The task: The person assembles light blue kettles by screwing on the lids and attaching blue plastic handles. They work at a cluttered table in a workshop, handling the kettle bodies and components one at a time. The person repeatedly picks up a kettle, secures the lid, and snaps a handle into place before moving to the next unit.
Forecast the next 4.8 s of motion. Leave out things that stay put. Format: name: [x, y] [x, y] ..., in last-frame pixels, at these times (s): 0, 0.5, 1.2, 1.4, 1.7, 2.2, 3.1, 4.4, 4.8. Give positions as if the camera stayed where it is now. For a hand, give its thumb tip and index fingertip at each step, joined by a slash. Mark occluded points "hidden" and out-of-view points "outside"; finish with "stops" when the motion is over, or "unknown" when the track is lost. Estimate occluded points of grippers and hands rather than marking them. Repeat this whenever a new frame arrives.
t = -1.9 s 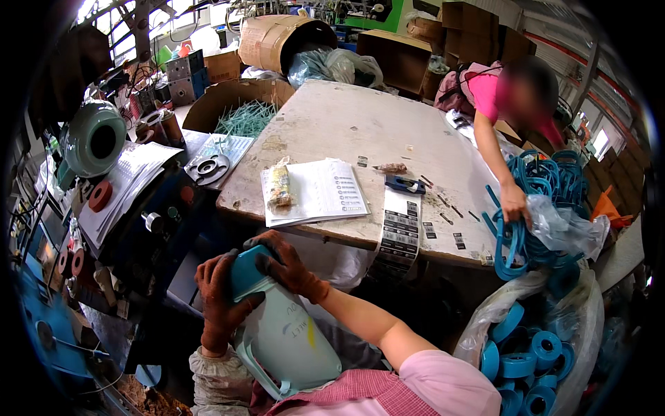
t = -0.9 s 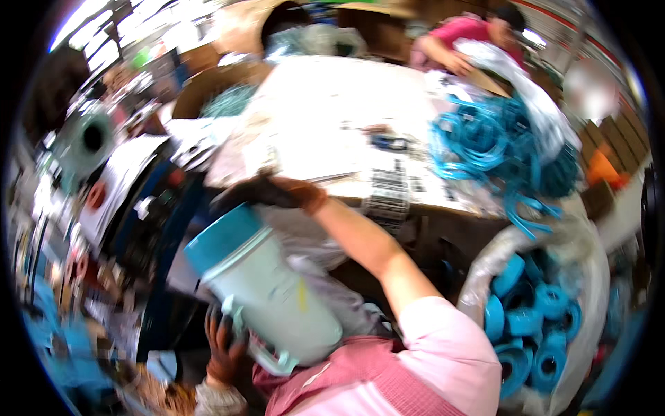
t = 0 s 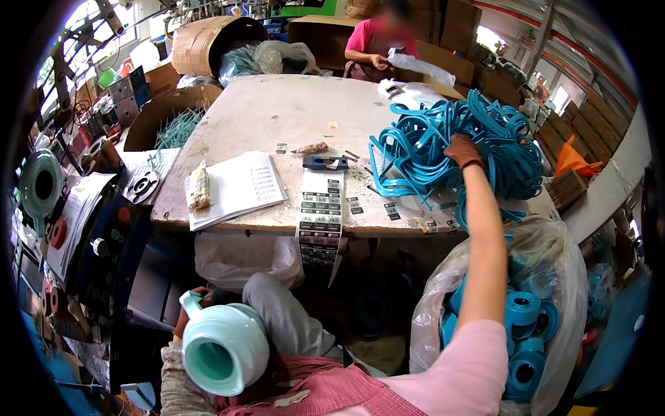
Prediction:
light blue kettle with yellow print: [226, 343] [228, 347] [230, 366] [240, 371] [251, 365] [233, 368] hidden [341, 66] [341, 66]
blue U-shaped plastic handle: hidden [359, 81] [187, 261] [180, 279] [184, 294] [159, 269] hidden [336, 85] [336, 85]
plain light blue kettle body: hidden hidden hidden hidden hidden hidden outside [161, 388] [147, 384]
left hand: [203, 306]/[204, 295] [181, 314]/[178, 292] [136, 336]/[166, 316] [177, 358]/[179, 340] [177, 366]/[186, 356] [169, 375]/[160, 355] outside unknown
right hand: [448, 147]/[453, 141] [347, 127]/[349, 121] [238, 308]/[231, 298] [231, 323]/[218, 304] [226, 329]/[216, 309] [221, 300]/[201, 310] [265, 119]/[265, 104] [242, 347]/[235, 341] [243, 321]/[233, 317]

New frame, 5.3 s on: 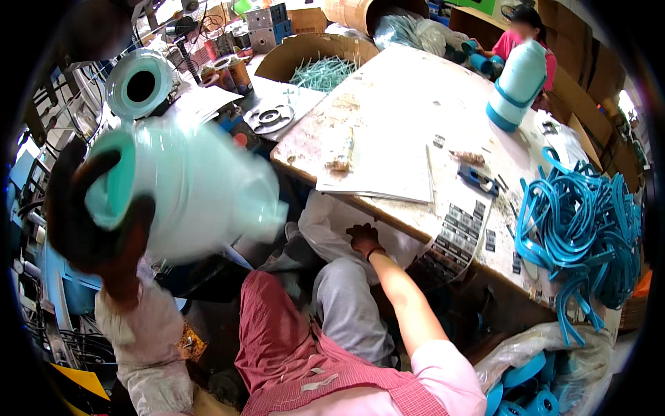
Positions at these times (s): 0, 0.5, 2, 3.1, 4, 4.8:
plain light blue kettle body: [187, 192] [283, 282] [290, 292] [291, 314] [288, 317] [310, 299]
small brownish wrapped stick: [469, 158] [469, 158] [469, 158] [469, 158] [469, 158] [425, 146]
left hand: [138, 188]/[97, 151] [290, 305]/[276, 278] [267, 294]/[219, 186] [234, 242]/[246, 237] [226, 248]/[243, 242] [297, 214]/[294, 213]
right hand: [354, 236]/[347, 231] [377, 240]/[379, 234] [476, 203]/[485, 191] [430, 274]/[430, 263] [332, 349]/[329, 314] [430, 149]/[429, 137]

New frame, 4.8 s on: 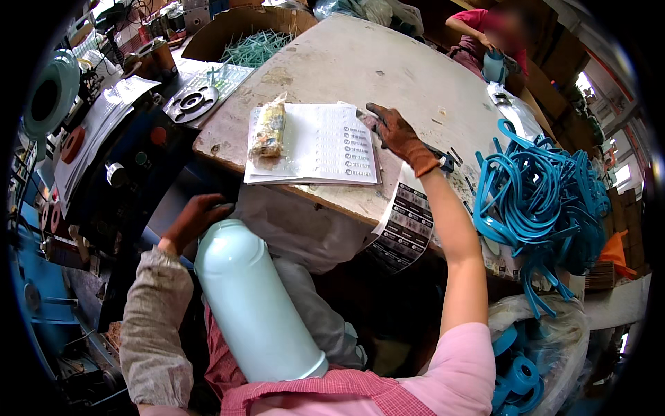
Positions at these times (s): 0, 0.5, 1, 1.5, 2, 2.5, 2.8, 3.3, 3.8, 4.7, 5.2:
plain light blue kettle body: [258, 307] [260, 317] [260, 317] [246, 308] [245, 305] [280, 299] [278, 265] [116, 29] hidden hidden hidden
light blue kettle with balloon print: [48, 96] [48, 96] [48, 96] [48, 96] [48, 96] [48, 96] [48, 96] [123, 256] [238, 325] [262, 291] [248, 294]
clear logo transfer film: hidden [356, 149] [261, 220] [223, 297] [230, 288] hidden hidden hidden hidden hidden hidden
small brownish wrapped stick: [369, 121] [368, 138] [294, 187] [255, 289] [269, 285] [377, 112] stops
left hand: [228, 212]/[225, 211] [345, 210]/[350, 181] [241, 268]/[255, 211] [228, 346]/[197, 273] [226, 342]/[222, 289] [287, 349]/[307, 307] [96, 152]/[92, 122] [196, 329]/[185, 322] [253, 303]/[264, 284] [194, 234]/[201, 226] [168, 224]/[180, 217]
right hand: [375, 123]/[373, 109] [370, 144]/[370, 129] [307, 219]/[286, 192] [258, 319]/[239, 298] [274, 309]/[250, 290] [233, 215]/[232, 202] [269, 162]/[257, 144] [197, 13]/outside unknown

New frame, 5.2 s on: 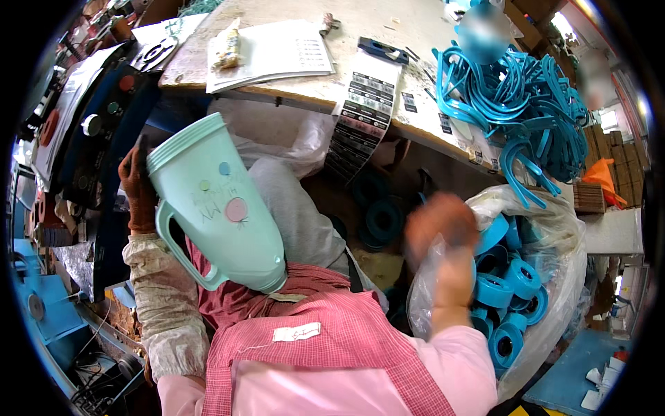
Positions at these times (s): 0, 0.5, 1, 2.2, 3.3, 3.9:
light blue kettle with balloon print: [218, 206] [224, 203] [220, 208] [160, 200] [202, 224] [200, 233]
teal round screw-on lid: hidden hidden [234, 76] [144, 141] [164, 152] [145, 172]
left hand: [136, 148]/[147, 141] [177, 147]/[174, 125] [151, 144]/[138, 110] [134, 220]/[127, 130] [174, 186]/[142, 145] [152, 206]/[123, 170]
right hand: [386, 209]/[372, 183] [356, 228]/[361, 225] [303, 77]/[279, 65] [169, 105]/[167, 96] [178, 162]/[171, 120] [162, 127]/[152, 132]

